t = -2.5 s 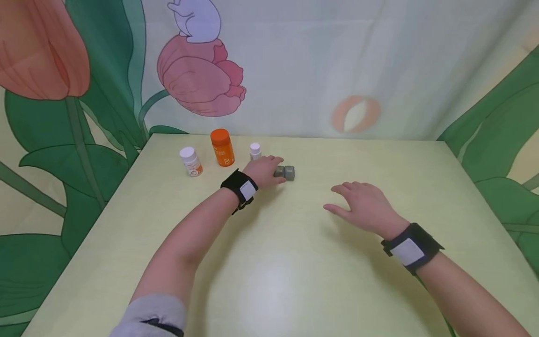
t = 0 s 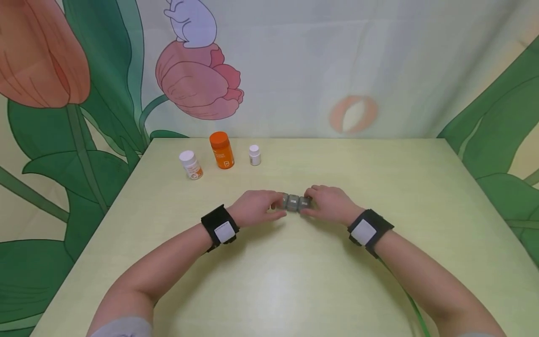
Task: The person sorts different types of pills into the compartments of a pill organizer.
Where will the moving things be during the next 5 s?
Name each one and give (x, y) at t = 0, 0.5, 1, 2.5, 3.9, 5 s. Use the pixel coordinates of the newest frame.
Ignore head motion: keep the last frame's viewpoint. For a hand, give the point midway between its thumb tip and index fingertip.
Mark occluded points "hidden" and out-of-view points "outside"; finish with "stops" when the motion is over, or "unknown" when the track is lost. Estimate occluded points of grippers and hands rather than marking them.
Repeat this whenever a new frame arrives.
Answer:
small white pill bottle: (255, 157) (255, 157) (255, 157) (255, 157) (254, 155) (258, 189)
small white bottle cap: (254, 149) (254, 149) (254, 149) (254, 149) (254, 148) (257, 180)
left hand: (282, 210) (283, 201) (286, 202) (293, 206) (253, 151) (261, 187)
right hand: (303, 206) (297, 216) (302, 213) (300, 193) (324, 192) (327, 198)

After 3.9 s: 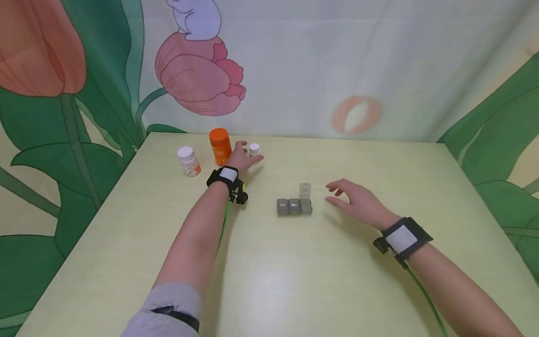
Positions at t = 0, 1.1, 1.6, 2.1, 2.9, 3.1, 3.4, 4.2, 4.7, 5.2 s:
small white pill bottle: (254, 154) (257, 188) (279, 229) (300, 237) (297, 242) stops
small white bottle cap: (254, 147) (257, 180) (280, 221) (303, 232) (299, 236) stops
left hand: (253, 149) (260, 187) (281, 227) (300, 239) (300, 239) (298, 241) stops
right hand: (325, 193) (328, 200) (312, 217) (297, 235) (292, 235) (298, 234) (302, 233) (291, 240) (300, 233) (300, 239)

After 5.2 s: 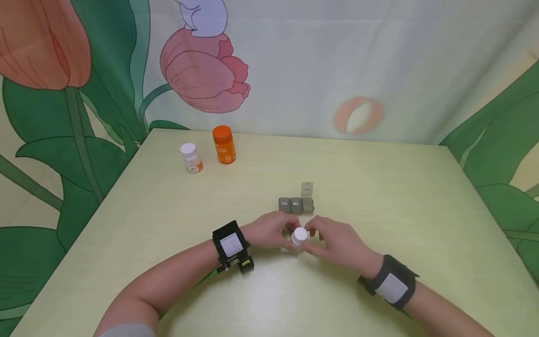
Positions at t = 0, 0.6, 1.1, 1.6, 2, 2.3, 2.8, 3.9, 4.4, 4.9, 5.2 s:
small white bottle cap: (301, 234) (300, 234) (301, 233) (301, 234) (306, 223) (324, 220) (341, 218) (340, 225) stops
left hand: (299, 242) (299, 239) (298, 241) (298, 241) (299, 240) (297, 242) (298, 242) (298, 241) (287, 215) (292, 205) (292, 206)
right hand: (303, 238) (291, 236) (300, 233) (298, 235) (303, 224) (321, 222) (338, 219) (335, 224) (302, 234) (292, 241) (295, 230)

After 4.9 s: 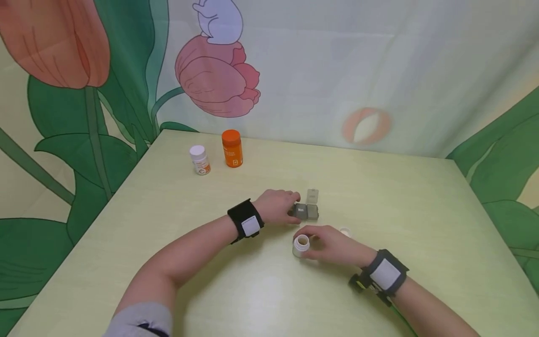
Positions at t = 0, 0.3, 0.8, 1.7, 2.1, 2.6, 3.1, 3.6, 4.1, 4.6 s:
small white pill bottle: (302, 246) (305, 239) (330, 207) (325, 206) stops
right hand: (296, 246) (299, 235) (324, 205) (321, 206) (319, 206) (318, 205) (321, 207) (317, 205) (317, 204) (321, 206)

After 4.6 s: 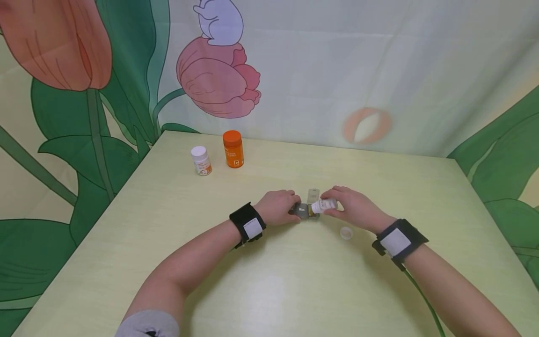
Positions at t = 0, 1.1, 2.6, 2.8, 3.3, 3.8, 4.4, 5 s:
small white pill bottle: (325, 205) (316, 243) (315, 248) stops
small white bottle cap: (346, 233) hidden (344, 232) (344, 233) (331, 230) (318, 241) stops
left hand: (298, 211) (298, 211) (315, 250) stops
right hand: (322, 206) (311, 241) (339, 233) (339, 232) (325, 232) (316, 244) stops

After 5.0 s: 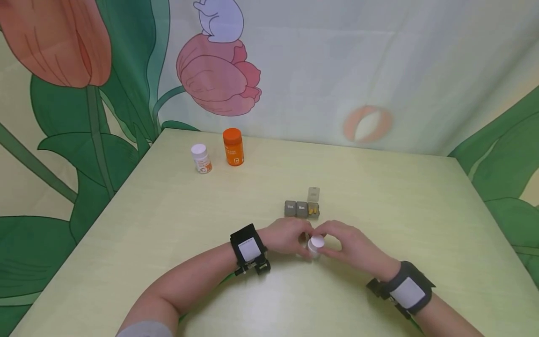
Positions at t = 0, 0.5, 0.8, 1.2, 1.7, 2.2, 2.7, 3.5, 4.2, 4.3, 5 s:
small white pill bottle: (314, 248) (314, 248) (314, 248) (314, 248) (315, 248) (314, 248) (315, 249) (314, 248) (313, 248) (314, 248) (327, 241)
small white bottle cap: (318, 242) (318, 241) (317, 241) (318, 241) (317, 241) (317, 240) (318, 241) (317, 241) (316, 241) (316, 242) (330, 235)
left hand: (313, 247) (312, 246) (313, 247) (312, 247) (313, 247) (311, 246) (312, 247) (312, 246) (312, 248) (311, 248) (305, 234)
right hand: (313, 242) (311, 241) (312, 243) (311, 242) (315, 239) (308, 239) (312, 243) (309, 245) (313, 243) (312, 242) (324, 236)

